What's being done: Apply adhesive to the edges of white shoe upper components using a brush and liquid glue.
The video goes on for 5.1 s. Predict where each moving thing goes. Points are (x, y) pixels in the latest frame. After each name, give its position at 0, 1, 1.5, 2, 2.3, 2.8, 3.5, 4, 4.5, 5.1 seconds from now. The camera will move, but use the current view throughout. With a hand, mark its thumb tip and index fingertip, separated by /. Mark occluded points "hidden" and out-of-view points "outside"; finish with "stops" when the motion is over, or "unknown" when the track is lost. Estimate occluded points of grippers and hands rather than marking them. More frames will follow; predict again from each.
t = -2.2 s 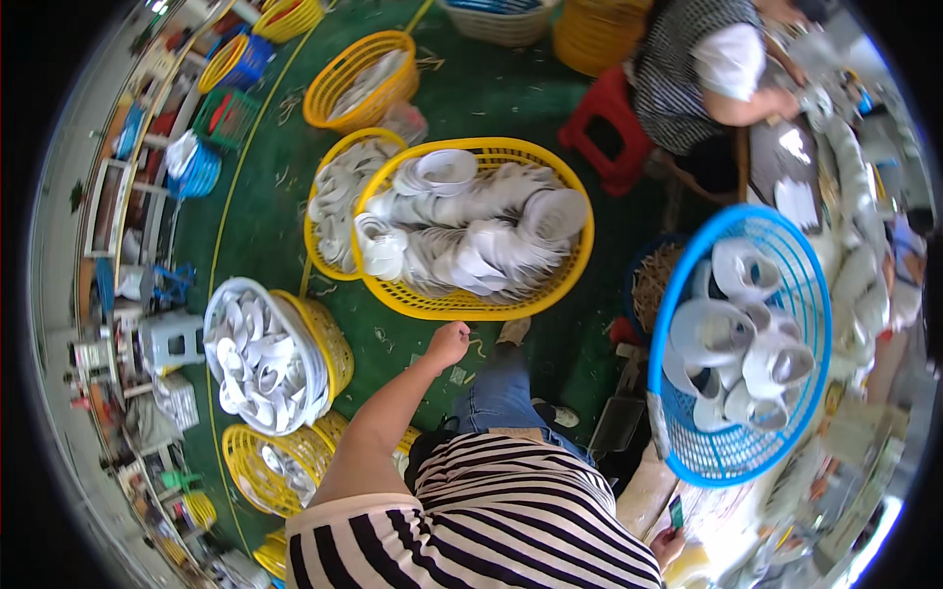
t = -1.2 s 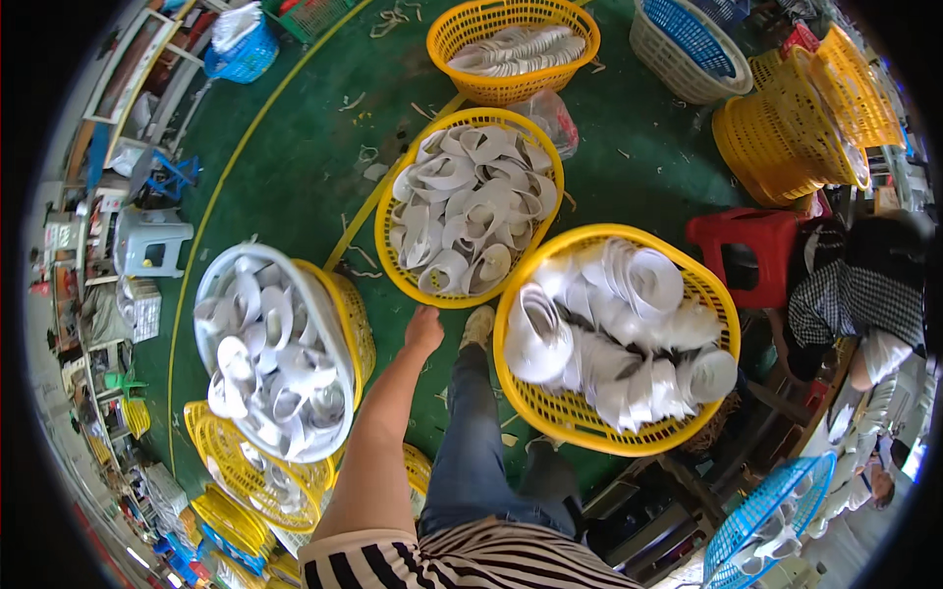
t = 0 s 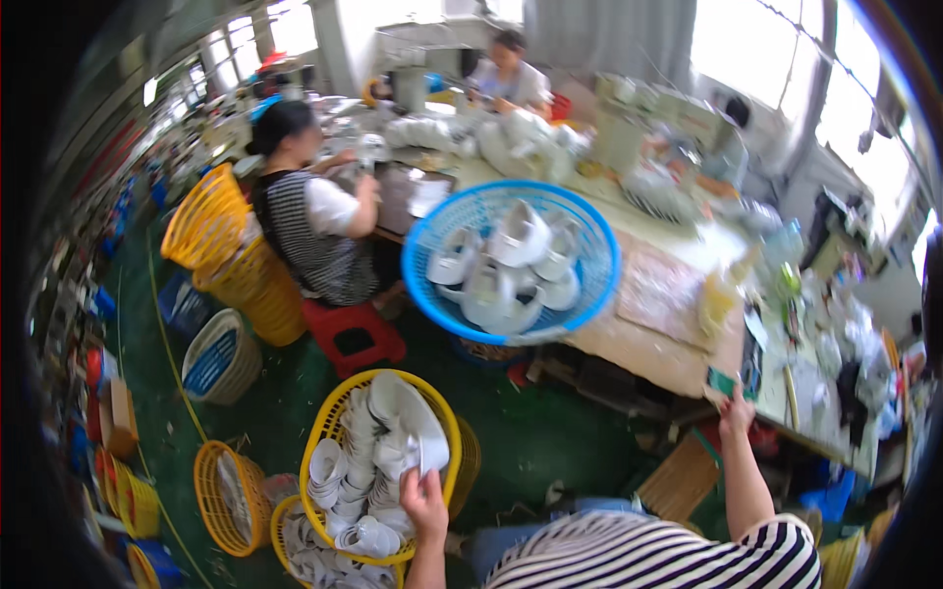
white shoe upper: (423, 439) (660, 272) (672, 278) (663, 283) (658, 284) (709, 267) (755, 325) (759, 336) (752, 330) (707, 300)
green glue brush: (723, 384) (671, 339) stops
blue-handled scissors: hidden (763, 319) (763, 319) (763, 319) (763, 319) (772, 345) (779, 365) (778, 373) (779, 397) (749, 403)
left hand: (428, 473)/(422, 467) (649, 303)/(652, 295) (643, 279)/(648, 287) (656, 283)/(656, 287) (658, 279)/(657, 285) (703, 264)/(706, 266) (754, 320)/(754, 325) (759, 330)/(758, 337) (750, 323)/(749, 332) (701, 292)/(702, 296)
right hand: (736, 381)/(734, 384) (681, 306)/(681, 298) (693, 281)/(681, 272) (742, 364)/(746, 360) (740, 397)/(752, 388) (756, 366)/(757, 364) (751, 398)/(766, 398) (748, 404)/(765, 406) (758, 415)/(752, 423) (738, 415)/(740, 432)

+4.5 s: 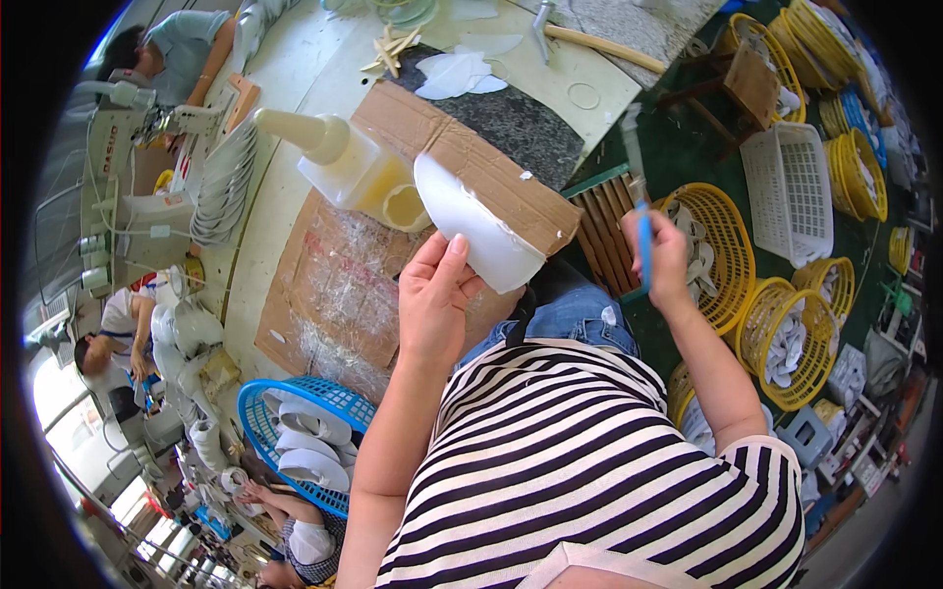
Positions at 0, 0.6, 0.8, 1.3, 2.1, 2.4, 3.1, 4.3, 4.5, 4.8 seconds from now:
white shoe upper: (474, 225) (385, 300) (379, 311) (357, 360) (358, 374) (362, 351) (365, 333) (339, 340) stops
green glue brush: (433, 293) (433, 293) (433, 293) (433, 293) (396, 238) (432, 175) (356, 241) (360, 339) (388, 363) (393, 358)
blue-handled scissors: (639, 206) (595, 190) (578, 141) (540, 114) stops
left hand: (458, 240)/(475, 226) (370, 332)/(375, 307) (365, 346)/(365, 322) (367, 383)/(356, 365) (351, 391)/(345, 378) (350, 376)/(345, 360) (349, 361)/(343, 341) (345, 359)/(329, 346) (338, 360)/(324, 345) (330, 362)/(319, 343)
right hand: (630, 226)/(632, 234) (597, 198)/(621, 196) (578, 159)/(598, 153) (479, 283)/(463, 282) (393, 233)/(384, 224) (428, 171)/(426, 165) (350, 241)/(359, 249) (379, 351)/(339, 346) (412, 363)/(362, 364) (412, 365)/(364, 368)

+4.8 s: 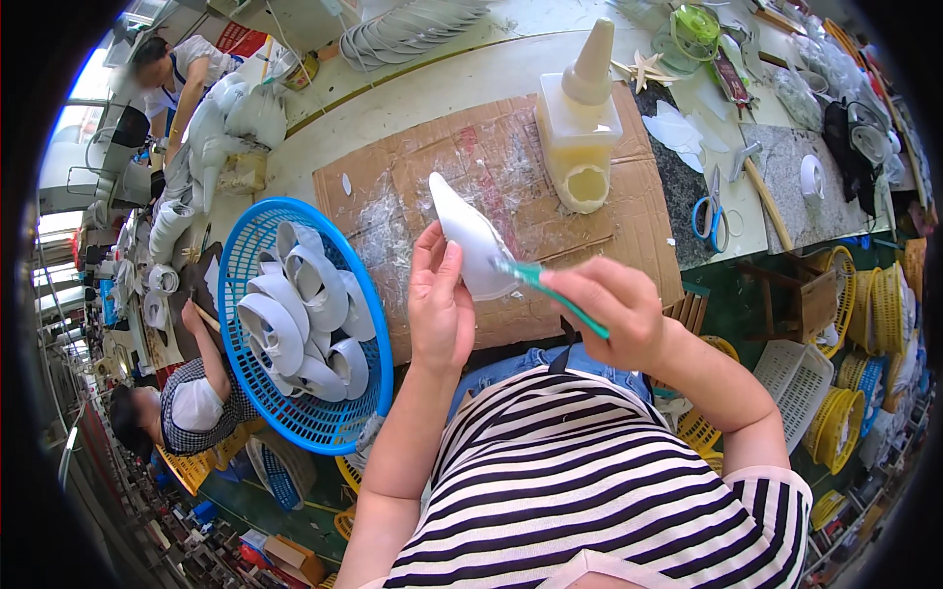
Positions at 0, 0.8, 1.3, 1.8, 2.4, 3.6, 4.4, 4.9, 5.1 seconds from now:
white shoe upper: (471, 240) (474, 241) (479, 244) (472, 235) (477, 241) (473, 226) (462, 201) (457, 246) (463, 256)
green glue brush: (550, 292) (535, 303) (543, 287) (570, 227) (605, 199) (573, 230) (554, 227) (504, 243) (507, 235)
left hand: (454, 247)/(450, 221) (443, 251)/(459, 233) (438, 250)/(459, 231) (429, 259)/(444, 230) (420, 259)/(435, 243) (416, 252)/(428, 224) (456, 233)/(460, 220) (463, 285)/(466, 271) (464, 296)/(472, 279)
right hand: (567, 310)/(545, 278) (557, 312)/(545, 291) (574, 301)/(565, 277) (597, 240)/(587, 224) (620, 197)/(614, 189) (593, 228)/(582, 218) (566, 229)/(561, 221) (513, 235)/(506, 226) (514, 240)/(510, 231)

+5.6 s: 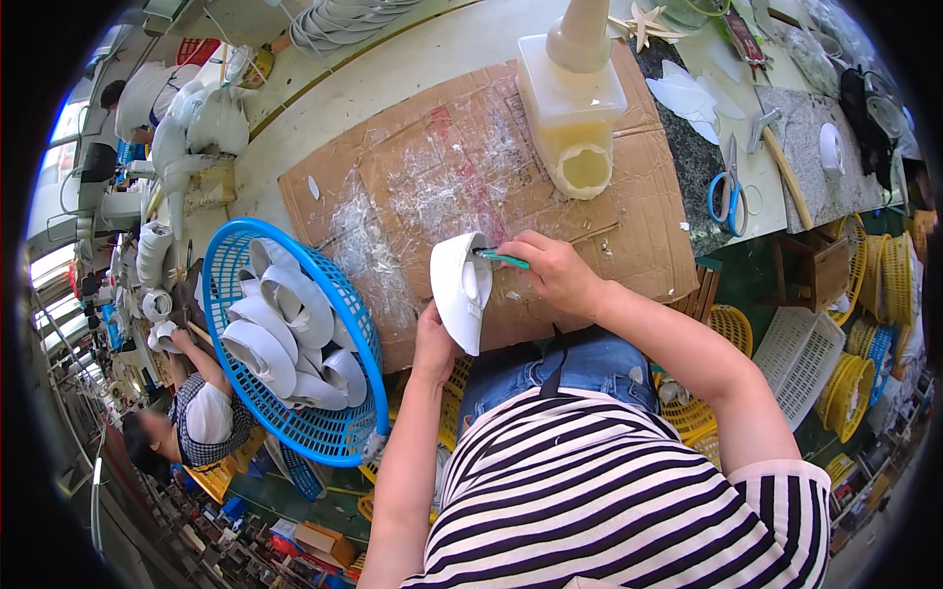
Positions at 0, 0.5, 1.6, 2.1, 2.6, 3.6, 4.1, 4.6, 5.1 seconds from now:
white shoe upper: (461, 289) (465, 291) (498, 278) (494, 271) (468, 276) (444, 265) (478, 246) (489, 249) (473, 252)
green glue brush: (502, 259) (509, 259) (517, 243) (516, 242) (546, 232) (547, 234) (609, 168) (506, 213) (498, 268)
left hand: (462, 309)/(464, 291) (469, 337)/(466, 316) (503, 311)/(507, 316) (500, 307)/(503, 306) (470, 307)/(470, 305) (424, 295)/(421, 296) (450, 266)/(440, 264) (472, 273)/(463, 270) (454, 285)/(444, 282)
right hand: (518, 262)/(506, 251) (522, 254)/(518, 247) (531, 232)/(525, 231) (532, 234)/(524, 229) (568, 231)/(546, 222) (570, 241)/(565, 233) (624, 163)/(624, 159) (521, 215)/(508, 205) (511, 267)/(508, 264)

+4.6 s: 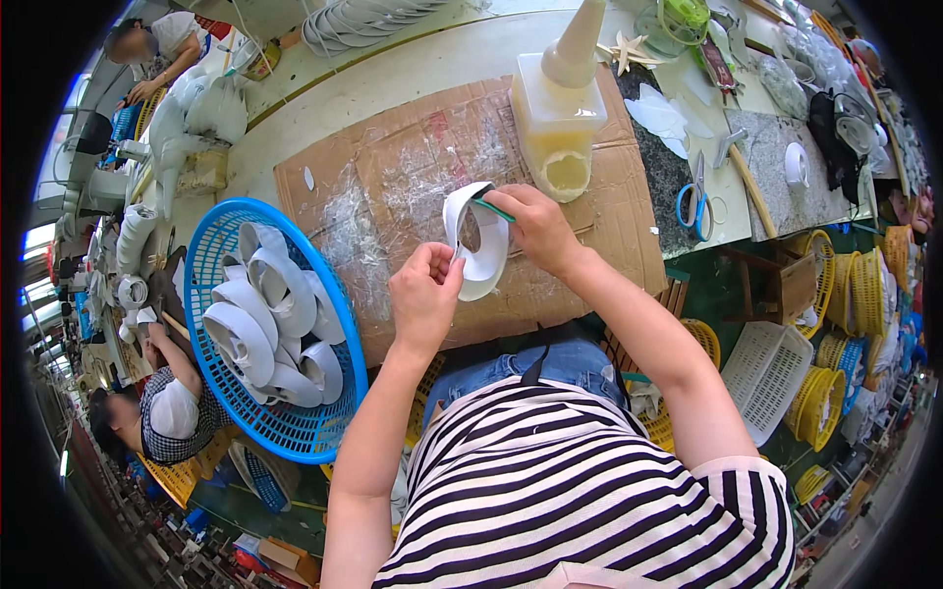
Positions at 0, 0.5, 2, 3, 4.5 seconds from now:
white shoe upper: (476, 240) (459, 246) (447, 238) (441, 242) (463, 257)
green glue brush: (494, 208) (483, 259) (520, 210) (482, 231) hidden
left hand: (459, 261)/(451, 258) (439, 276)/(429, 273) (414, 265)/(400, 247) (423, 288)/(429, 283) (438, 283)/(436, 250)
right hand: (506, 211)/(496, 200) (495, 258)/(492, 256) (544, 212)/(532, 210) (490, 236)/(484, 227) (444, 244)/(442, 240)

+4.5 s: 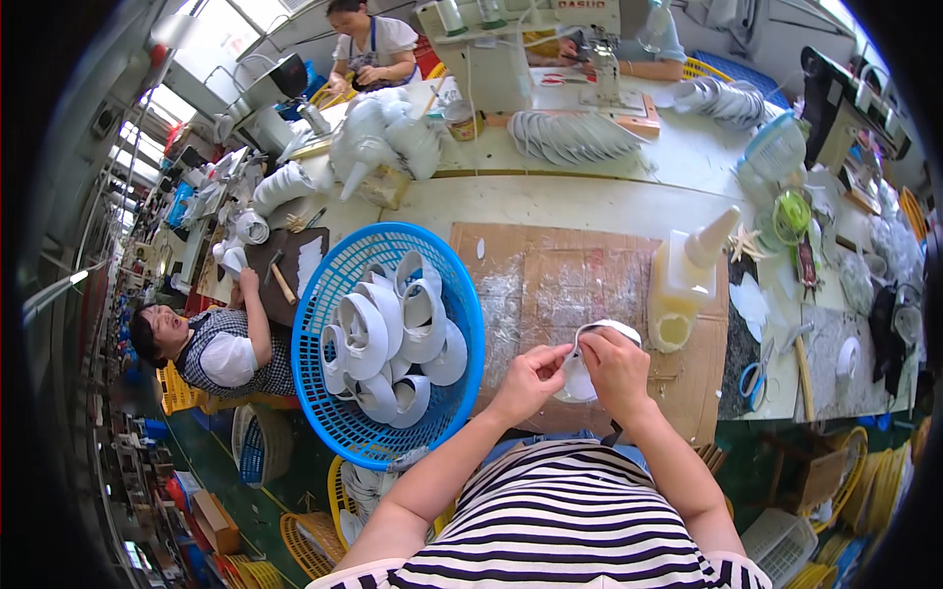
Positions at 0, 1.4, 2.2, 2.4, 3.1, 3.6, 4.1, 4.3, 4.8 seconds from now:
white shoe upper: (592, 361) (576, 345) (602, 364) (589, 372) (284, 356) (300, 354) (333, 376) stops
green glue brush: hidden (630, 382) (621, 373) (626, 388) (657, 354) (629, 376) stops
left hand: (563, 373)/(573, 349) (528, 357)/(533, 330) (550, 378)/(561, 352) (539, 379)/(550, 353) (286, 388)/(272, 373) (291, 386)/(280, 369) (353, 414)/(347, 404) (350, 420)/(342, 414) (409, 513)/(402, 509)
right hand: (587, 346)/(587, 343) (638, 406)/(625, 393) (642, 377)/(635, 372) (651, 378)/(643, 375) (664, 370)/(666, 348) (639, 389)/(628, 357) (506, 369)/(508, 366) (482, 367)/(488, 364) (477, 376)/(477, 367)

